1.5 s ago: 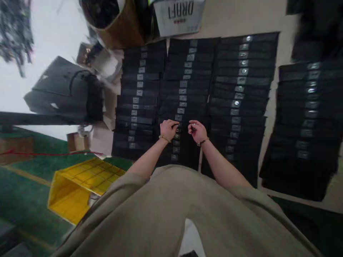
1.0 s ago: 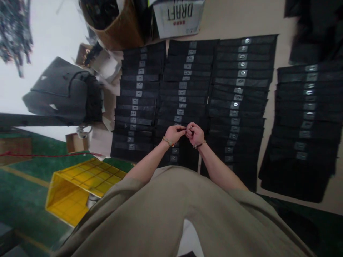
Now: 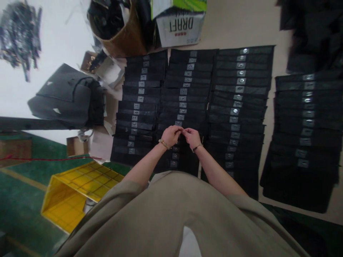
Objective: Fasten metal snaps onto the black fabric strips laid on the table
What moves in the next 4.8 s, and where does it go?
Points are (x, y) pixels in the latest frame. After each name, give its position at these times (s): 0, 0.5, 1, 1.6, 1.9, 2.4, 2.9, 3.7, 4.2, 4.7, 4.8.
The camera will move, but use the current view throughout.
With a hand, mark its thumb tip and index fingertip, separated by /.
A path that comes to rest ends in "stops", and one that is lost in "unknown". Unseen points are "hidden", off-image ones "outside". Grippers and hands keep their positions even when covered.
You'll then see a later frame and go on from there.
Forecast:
handful of metal snaps: (190, 132) (191, 129) (189, 130) (191, 125) (190, 121) (190, 123) (192, 120) (192, 120) (192, 111) (195, 106) (195, 106)
left hand: (179, 133)/(183, 129) (178, 125)/(178, 123) (180, 125)/(181, 118) (179, 117)/(181, 115) (180, 118)/(181, 115) (183, 119)/(185, 116) (183, 113)/(183, 110) (183, 110)/(183, 110) (182, 107)/(183, 105) stops
right hand: (181, 129)/(183, 132) (187, 121)/(185, 119) (182, 123)/(185, 126) (186, 115)/(188, 120) (185, 113)/(186, 116) (182, 116)/(185, 120) (187, 112)/(187, 116) (187, 112)/(187, 116) (186, 103)/(187, 107) (193, 102)/(189, 100) (192, 101)/(189, 100)

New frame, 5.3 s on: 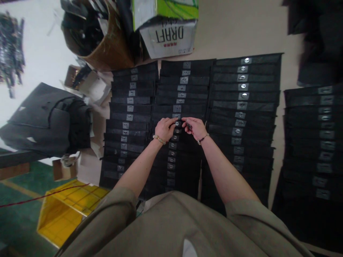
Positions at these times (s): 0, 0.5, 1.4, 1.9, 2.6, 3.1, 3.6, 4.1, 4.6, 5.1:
right hand: (185, 120)/(182, 120) (183, 119)/(181, 122) (180, 124)/(180, 125) stops

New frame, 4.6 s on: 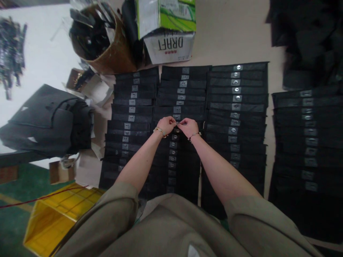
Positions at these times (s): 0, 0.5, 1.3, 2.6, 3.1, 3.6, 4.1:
left hand: (175, 124)/(175, 124) (174, 123)/(175, 124) (173, 124)/(175, 123) (174, 116)/(175, 116) stops
right hand: (178, 125)/(179, 125) (179, 124)/(179, 125) (179, 124)/(180, 125) (187, 119)/(185, 117) (183, 113)/(180, 113) stops

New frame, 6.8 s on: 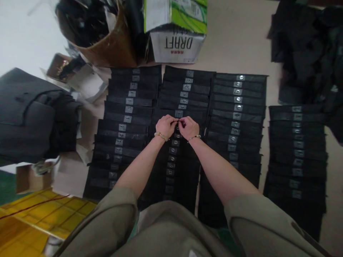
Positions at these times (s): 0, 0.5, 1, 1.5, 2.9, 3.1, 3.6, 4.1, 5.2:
handful of metal snaps: hidden hidden hidden hidden hidden hidden (191, 119) (198, 113) (198, 103)
round metal snap: hidden hidden (178, 121) (179, 121) hidden (178, 121) hidden hidden (182, 112)
left hand: (176, 122)/(177, 121) (176, 122)/(178, 121) (176, 122)/(178, 121) (176, 122)/(177, 121) (175, 121)/(176, 119) (174, 121)/(176, 119) (180, 119)/(181, 115) (181, 118)/(181, 117) (177, 112)/(179, 111)
right hand: (180, 122)/(179, 121) (180, 122)/(179, 122) (181, 122)/(180, 122) (180, 123)/(180, 123) (178, 123)/(180, 123) (181, 120)/(181, 122) (183, 117)/(185, 116) (198, 109)/(198, 102) (196, 90)/(193, 94)

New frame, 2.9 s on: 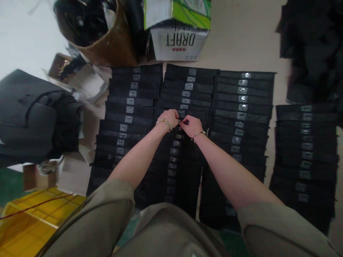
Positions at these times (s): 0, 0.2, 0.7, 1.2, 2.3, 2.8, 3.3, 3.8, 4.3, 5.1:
handful of metal snaps: hidden hidden (193, 120) (201, 113) (200, 103) (200, 102) stops
round metal snap: hidden (180, 121) hidden hidden (183, 113) stops
round metal snap: hidden hidden hidden hidden (196, 95) (190, 103) stops
left hand: (176, 121)/(178, 119) (176, 121)/(177, 119) (182, 120)/(183, 115) (182, 118)/(183, 117) (179, 112)/(181, 111) (191, 103)/(193, 100) (191, 101)/(194, 99) stops
right hand: (180, 123)/(182, 123) (183, 120)/(183, 122) (185, 118)/(187, 116) (201, 109)/(201, 102) (199, 90)/(195, 94) (193, 98)/(192, 104) (195, 97)/(193, 103) (197, 95)/(192, 101) (197, 97)/(193, 100) (197, 98)/(192, 100)

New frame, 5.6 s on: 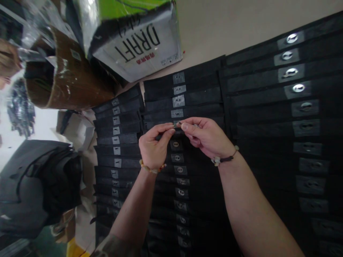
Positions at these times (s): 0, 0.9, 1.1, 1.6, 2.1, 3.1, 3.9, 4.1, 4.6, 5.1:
handful of metal snaps: (195, 127) (201, 130) (200, 130) (198, 126) (205, 125) (195, 129) stops
round metal snap: hidden (188, 117) (188, 118) (181, 125) (179, 124) hidden (180, 122) stops
round metal snap: hidden hidden hidden hidden hidden (188, 120) (177, 113) stops
left hand: (174, 130)/(174, 127) (177, 133)/(179, 133) (176, 132)/(178, 130) (181, 127)/(183, 121) (178, 126)/(179, 119) (182, 126)/(188, 119) (175, 115)/(178, 110) (174, 115)/(179, 110) (176, 116)/(180, 111) (176, 115)/(180, 113)
right hand: (180, 123)/(178, 125) (187, 112)/(188, 120) (187, 113)/(188, 120) (180, 122)/(186, 129) (199, 103)/(192, 110) (180, 121)/(188, 128) (191, 112)/(185, 118) (190, 114)/(185, 118) (185, 115)/(188, 124) (189, 114)/(184, 121)

